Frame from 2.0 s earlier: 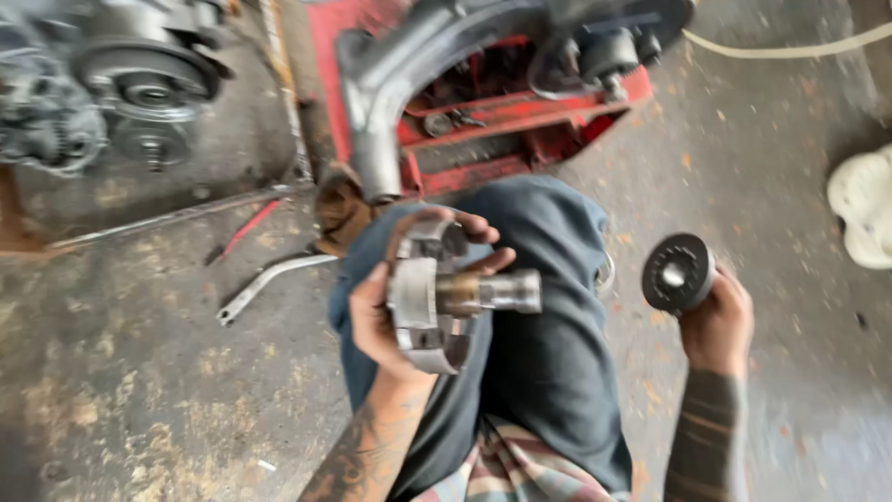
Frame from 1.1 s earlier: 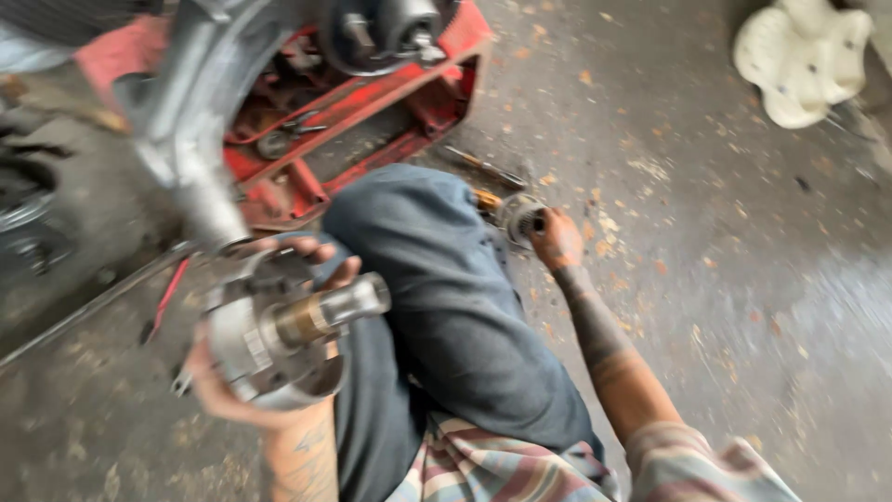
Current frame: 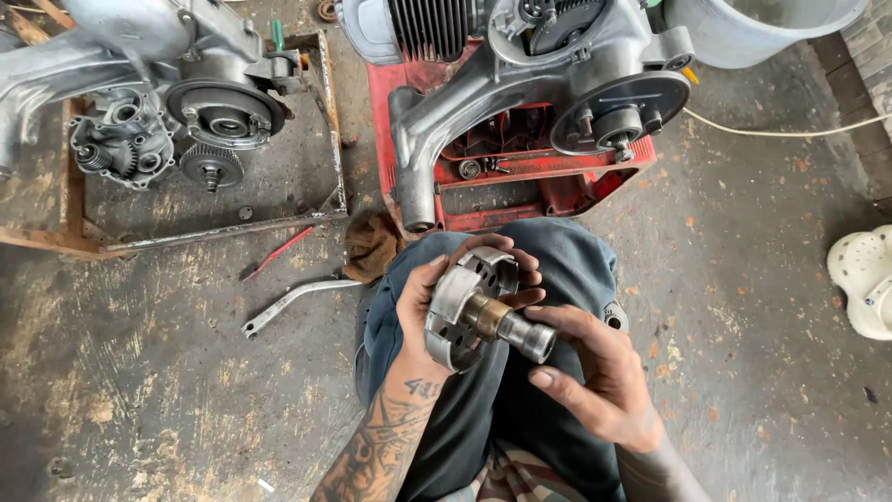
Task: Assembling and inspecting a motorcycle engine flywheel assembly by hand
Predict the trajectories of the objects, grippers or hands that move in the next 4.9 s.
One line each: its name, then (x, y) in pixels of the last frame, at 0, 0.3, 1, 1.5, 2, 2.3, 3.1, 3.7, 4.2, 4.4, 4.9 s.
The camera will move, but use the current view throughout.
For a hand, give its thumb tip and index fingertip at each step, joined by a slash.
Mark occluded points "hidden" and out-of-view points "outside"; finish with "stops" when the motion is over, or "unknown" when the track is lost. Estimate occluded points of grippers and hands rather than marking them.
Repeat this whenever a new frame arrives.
steel clutch basket with shaft: (474, 310) (460, 315) (431, 307) (431, 367) (196, 468) (274, 435) (318, 352) (275, 377) (302, 364) (373, 376) (420, 406)
left hand: (440, 259)/(507, 242) (429, 260)/(503, 248) (388, 283)/(463, 261) (381, 359)/(459, 300) (167, 463)/(218, 367) (266, 452)/(282, 339) (271, 343)/(319, 309) (229, 382)/(268, 353) (264, 361)/(298, 336) (354, 356)/(378, 339) (399, 390)/(424, 390)
right hand: (536, 379)/(532, 317) (516, 387)/(514, 329) outside (809, 432)/(814, 411) (796, 424)/(800, 403) (756, 366)/(758, 358) (546, 373)/(558, 360) (518, 404)/(522, 376) (488, 422)/(489, 392) (451, 411)/(445, 383) (441, 426)/(444, 409)

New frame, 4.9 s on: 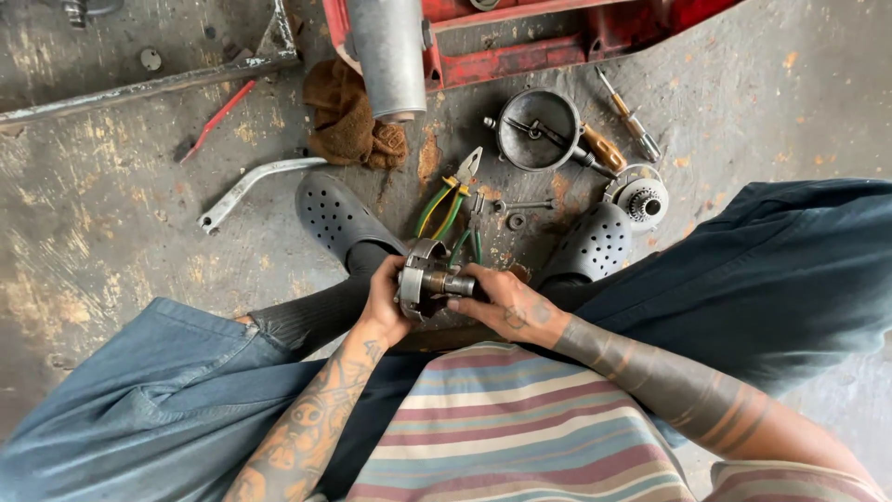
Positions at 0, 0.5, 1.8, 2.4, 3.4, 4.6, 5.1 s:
steel clutch basket with shaft: (426, 280) (474, 279) (476, 264) (473, 253) (395, 227) (133, 224) (115, 248)
thin metal snap ring: (634, 188) (634, 188) (655, 177) (651, 168) outside hidden hidden
left hand: (401, 261)/(429, 259) (428, 234)/(452, 244) (466, 236)/(464, 235) (463, 229)/(462, 225) (361, 243)/(375, 229) outside/(57, 185) (13, 329)/outside
right hand: (453, 307)/(455, 284) (484, 312)/(496, 293) (662, 176)/(677, 162) (667, 154)/(675, 148) outside (159, 216)/(163, 157) unknown

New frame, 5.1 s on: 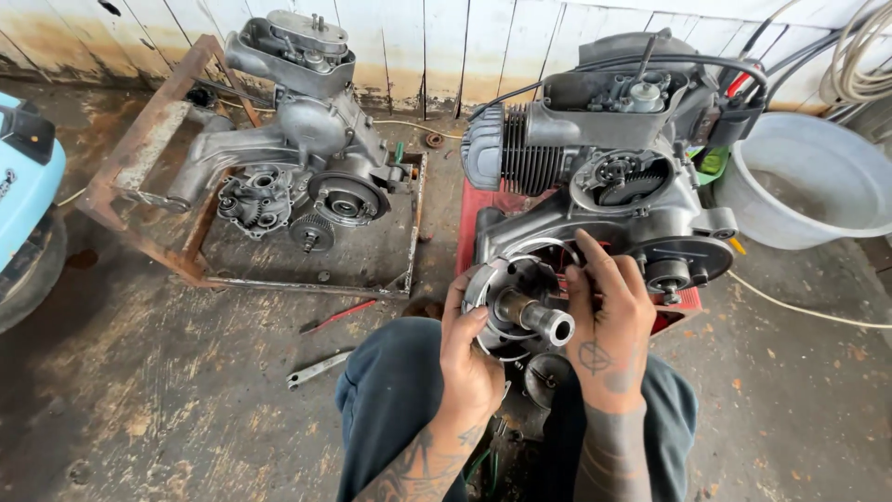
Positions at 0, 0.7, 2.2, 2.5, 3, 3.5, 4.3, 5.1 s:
thin metal snap ring: (527, 286) (539, 300) (533, 310) (530, 314) (539, 312) (544, 316) (541, 318) (527, 314)
left hand: (477, 318)/(488, 270) (465, 305)/(493, 286) (489, 318)/(497, 276) (486, 320)/(497, 276) (486, 319)/(498, 278) (485, 317)/(500, 279) (502, 329)/(504, 284) (484, 323)/(499, 278)
right hand: (571, 277)/(575, 240) (586, 320)/(600, 276) (576, 341)/(589, 294) (570, 343)/(591, 298) (585, 344)/(603, 299) (598, 342)/(606, 297) (582, 351)/(602, 302) (551, 377)/(590, 302)

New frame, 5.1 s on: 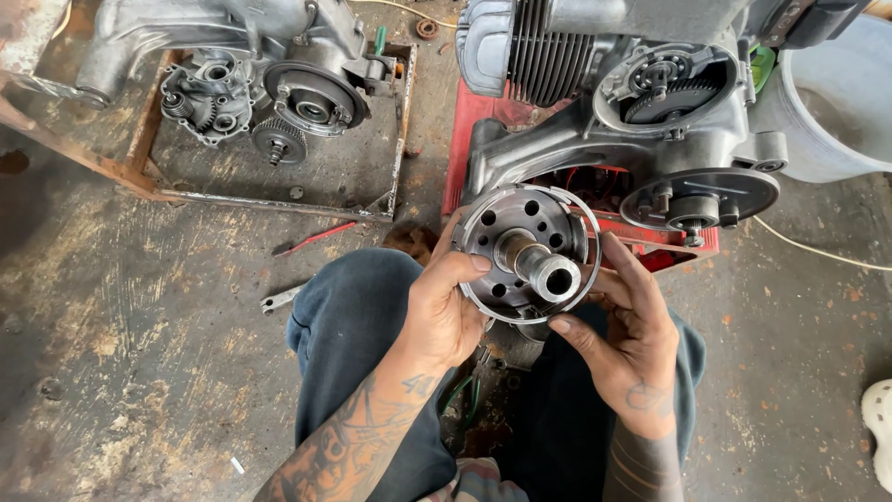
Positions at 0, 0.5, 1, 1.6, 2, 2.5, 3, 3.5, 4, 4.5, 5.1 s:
steel clutch basket with shaft: (521, 254) (523, 252) (533, 298) (527, 295) (525, 289) (555, 266) (543, 275) (536, 283) (527, 282) (526, 279) (534, 282)
thin metal snap ring: (531, 255) (527, 254) (535, 300) (530, 296) (526, 291) (558, 268) (540, 275) (531, 283) (525, 281) (521, 279) (529, 282)
left hand: (478, 266)/(499, 208) (463, 260)/(495, 216) (472, 271)/(526, 237) (468, 259)/(507, 240) (470, 253)/(499, 231) (540, 318)/(514, 189) (572, 356)/(516, 207) (561, 336)/(519, 224) (527, 295)/(512, 240) (541, 304)/(506, 236) (551, 316)/(515, 235)
right hand: (554, 328)/(611, 242) (546, 332)/(609, 264) (524, 388)/(609, 231) (530, 383)/(573, 235) (523, 380)/(570, 227) (525, 347)/(618, 231) (527, 323)/(595, 276) (515, 327)/(584, 286) (502, 336)/(556, 256) (510, 352)/(554, 226) (511, 356)/(570, 245)

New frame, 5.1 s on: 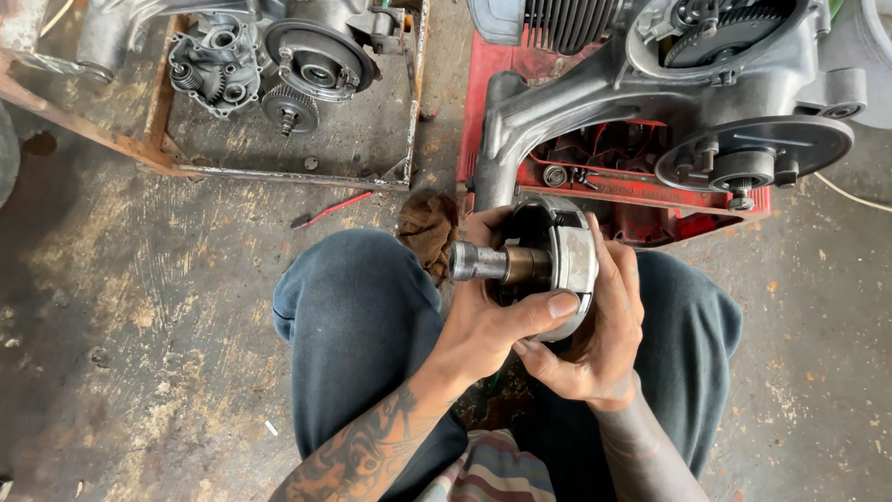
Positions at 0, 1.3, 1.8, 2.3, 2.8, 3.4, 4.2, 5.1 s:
steel clutch basket with shaft: (544, 266) (556, 283) (569, 298) (563, 298) (561, 287) (558, 277) (602, 269) (522, 271)
thin metal snap ring: (538, 266) (556, 285) (569, 301) (563, 301) (561, 290) (558, 279) (605, 269) (522, 273)
left hand: (561, 307)/(523, 212) (595, 345)/(530, 213) (604, 363)/(536, 223) (592, 363)/(532, 227) (589, 352)/(537, 217) (576, 340)/(537, 204) (541, 272)/(564, 214) (488, 272)/(519, 231)
right hand: (518, 347)/(586, 223) (621, 333)/(588, 223) (616, 342)/(591, 254) (604, 332)/(589, 267) (656, 281)/(573, 214) (596, 275)/(562, 230) (695, 271)/(630, 235) (576, 301)/(566, 229)

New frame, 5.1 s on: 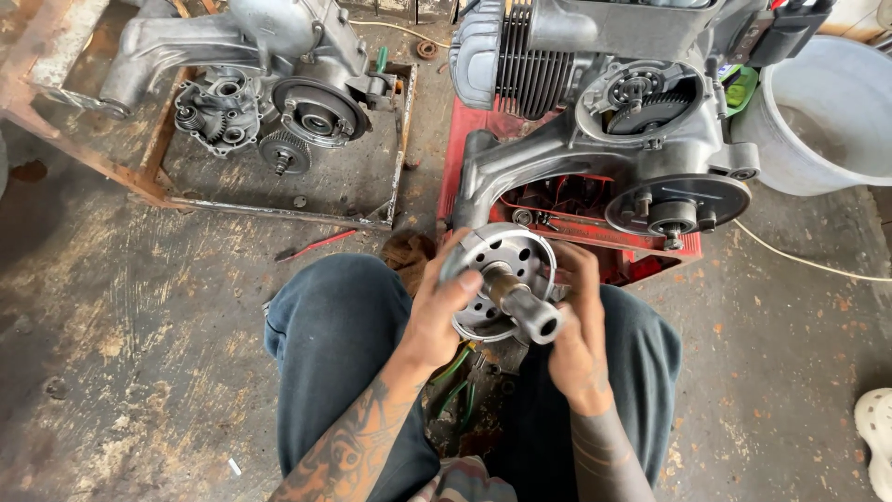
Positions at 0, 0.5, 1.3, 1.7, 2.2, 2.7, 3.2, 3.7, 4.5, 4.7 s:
steel clutch basket with shaft: (502, 282) (513, 322) (506, 323) (488, 318) (493, 270) (520, 326) (496, 307) (486, 277) (474, 302) (486, 284)
left hand: (473, 280)/(500, 248) (522, 365)/(546, 275) (511, 365)/(519, 250) (507, 349)/(499, 282) (525, 292)/(477, 250) (541, 365)/(546, 281) (520, 337)/(501, 271) (514, 306)/(467, 253) (496, 327)/(465, 270) (517, 308)/(466, 249)
right hand: (547, 306)/(540, 248) (504, 371)/(507, 365) (477, 387)/(492, 379) (447, 361)/(456, 361) (436, 339)/(451, 333) (497, 394)/(513, 378) (468, 348)/(488, 351) (482, 304)/(495, 305) (461, 331)/(469, 332) (478, 298)/(483, 288)

